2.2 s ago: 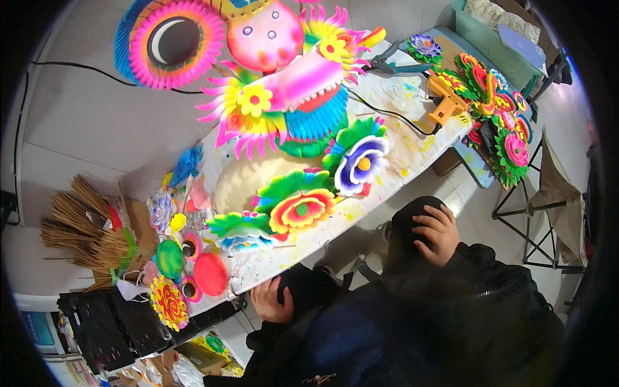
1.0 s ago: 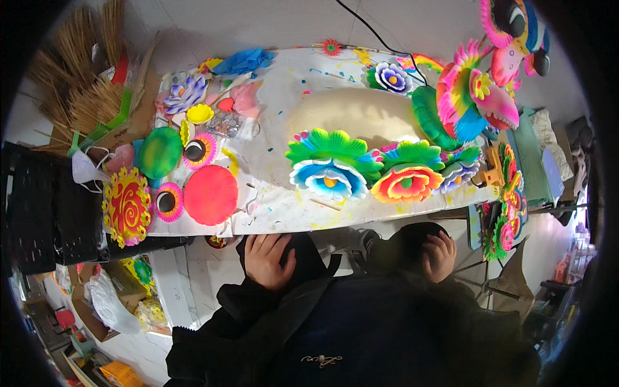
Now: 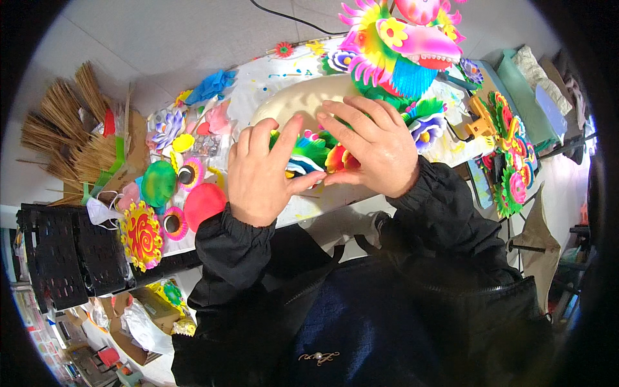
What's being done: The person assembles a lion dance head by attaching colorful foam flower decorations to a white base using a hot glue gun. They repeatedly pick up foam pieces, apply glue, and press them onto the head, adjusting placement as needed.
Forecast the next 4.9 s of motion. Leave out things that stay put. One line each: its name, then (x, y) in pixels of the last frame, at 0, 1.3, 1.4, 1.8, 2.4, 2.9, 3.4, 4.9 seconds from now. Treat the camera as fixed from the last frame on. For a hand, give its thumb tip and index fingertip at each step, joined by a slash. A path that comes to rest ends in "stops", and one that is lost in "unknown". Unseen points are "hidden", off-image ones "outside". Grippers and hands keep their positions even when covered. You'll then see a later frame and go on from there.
blue and white foam flower with green leaves: (306, 157) (273, 165) (274, 169) (269, 170) (300, 159) (293, 157) (269, 146) (241, 157)
left hand: (314, 174)/(298, 121) (272, 159)/(272, 149) (275, 162)/(273, 148) (271, 161)/(270, 146) (262, 155)/(265, 148) (270, 158)/(271, 146) (235, 153)/(230, 134) (233, 183)/(225, 160)
right hand: (334, 174)/(323, 116) (270, 177)/(246, 143) (272, 181)/(249, 146) (270, 180)/(247, 148) (331, 151)/(314, 126) (306, 136)/(309, 125) (268, 112)/(278, 94) (268, 143)/(251, 104)

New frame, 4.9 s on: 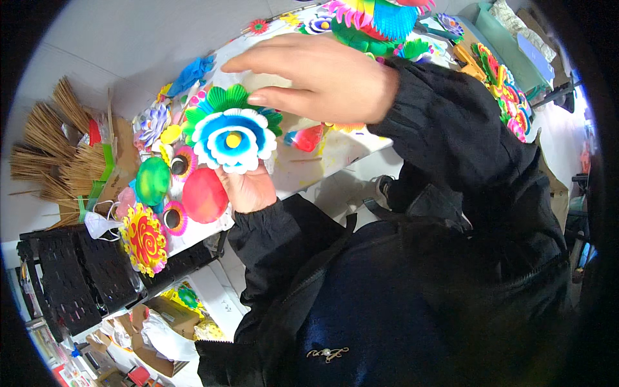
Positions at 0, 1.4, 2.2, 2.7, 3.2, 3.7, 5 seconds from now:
blue and white foam flower with green leaves: (231, 131) (246, 135) (253, 126) (262, 122) (270, 120) (278, 117) (272, 127)
left hand: (227, 157)/(215, 137) (228, 126)/(198, 130) (230, 113)/(199, 120) (244, 113)/(208, 119) (251, 109)/(218, 111) (259, 107)/(225, 107) (230, 145)/(197, 129)
right hand: (257, 98)/(233, 63) (435, 72)/(418, 31) (439, 42)/(416, 42) (425, 46)/(404, 48) (422, 47)/(402, 47) (418, 49)/(403, 52) (372, 124)/(361, 82)

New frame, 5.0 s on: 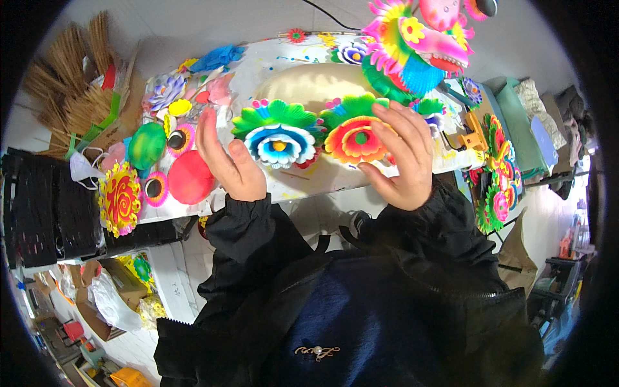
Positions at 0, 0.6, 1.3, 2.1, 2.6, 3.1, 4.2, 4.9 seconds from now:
blue and white foam flower with green leaves: (279, 135) (279, 129) (281, 131) (299, 144) stops
purple and white foam flower with green leaves: (430, 115) (430, 115) (430, 115) (430, 115) (430, 115) (430, 115) (407, 125) (418, 123)
left hand: (236, 139)/(210, 113) (308, 134)/(263, 102) (307, 130)/(255, 108) (223, 153)/(208, 136) (266, 201)/(248, 185) (376, 154)/(395, 110) (350, 120)/(333, 74) (352, 125)/(336, 79)
right hand: (368, 162)/(372, 123) (315, 149)/(293, 108) (336, 141)/(330, 94) (392, 186)/(408, 157) (397, 190)/(404, 173) (396, 144)/(421, 105) (420, 117)/(408, 107) (431, 116)/(421, 105)

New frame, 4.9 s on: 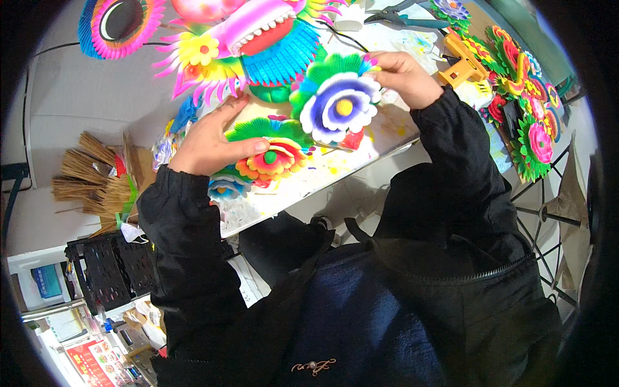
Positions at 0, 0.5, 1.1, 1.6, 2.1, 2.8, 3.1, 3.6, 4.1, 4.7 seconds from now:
purple and white foam flower with green leaves: (339, 101) (336, 91) (344, 88) (424, 64) (390, 93) (393, 155) (396, 122) (390, 117) (385, 113) (376, 113)
left hand: (261, 146)/(247, 101) (270, 151)/(252, 102) (273, 156)/(256, 122) (272, 149)/(254, 118) (329, 187)/(309, 172) (376, 166)/(351, 117) (242, 123)/(230, 110) (270, 133)/(255, 127) stops
right hand: (366, 76)/(351, 69) (363, 63)/(351, 63) (373, 58)/(361, 50) (438, 64)/(416, 48) (405, 97)/(385, 83) (399, 156)/(419, 98) (406, 123)/(423, 77) (405, 120)/(424, 69) (395, 111)/(416, 64) (379, 109)/(382, 71)

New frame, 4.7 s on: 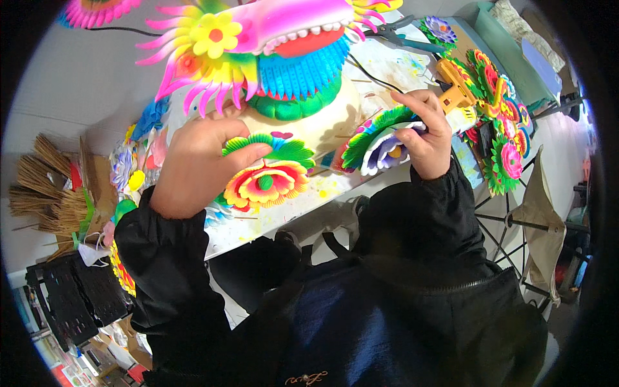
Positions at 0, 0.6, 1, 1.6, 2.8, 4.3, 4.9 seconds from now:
purple and white foam flower with green leaves: (387, 141) (393, 133) (370, 132) (353, 132) (347, 135) (353, 143) (354, 133)
left hand: (262, 150)/(242, 142) (261, 151)/(240, 148) (262, 149)/(242, 144) (262, 146)/(242, 137) (260, 143)/(241, 140) (227, 201)/(190, 163) (144, 207)/(150, 188)
right hand: (387, 135)/(392, 95) (391, 121)/(393, 86) (370, 111)/(376, 88) (350, 119)/(356, 95) (336, 123)/(345, 91) (356, 120)/(382, 74) (404, 141)/(423, 113)

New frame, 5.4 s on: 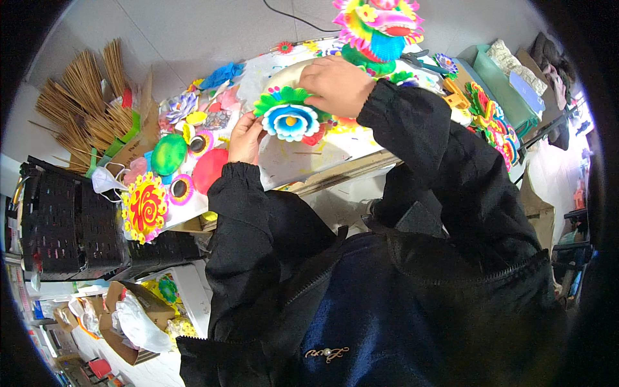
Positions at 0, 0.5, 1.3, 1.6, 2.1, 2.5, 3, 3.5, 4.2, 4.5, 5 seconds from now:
blue and white foam flower with green leaves: (289, 115) (286, 115) (222, 144) (260, 151) (256, 144) (259, 143) (256, 143) (272, 136) (285, 129) (280, 130) (283, 121)
left hand: (260, 118)/(263, 110) (262, 119)/(261, 111) (210, 150)/(209, 138) (235, 157)/(227, 146) (235, 151)/(229, 143) (237, 152)/(228, 143) (235, 153)/(227, 143) (248, 150)/(236, 134) (264, 138)/(249, 125) (261, 140)/(247, 128) (242, 137)/(238, 124)
right hand: (310, 98)/(302, 86) (296, 97)/(291, 86) (370, 98)/(365, 75) (380, 113)/(377, 92) (376, 114)/(371, 95) (373, 114)/(369, 95) (365, 120)/(363, 95) (349, 127)/(341, 89) (347, 122)/(339, 87) (330, 148)/(314, 98) (272, 138)/(252, 112)

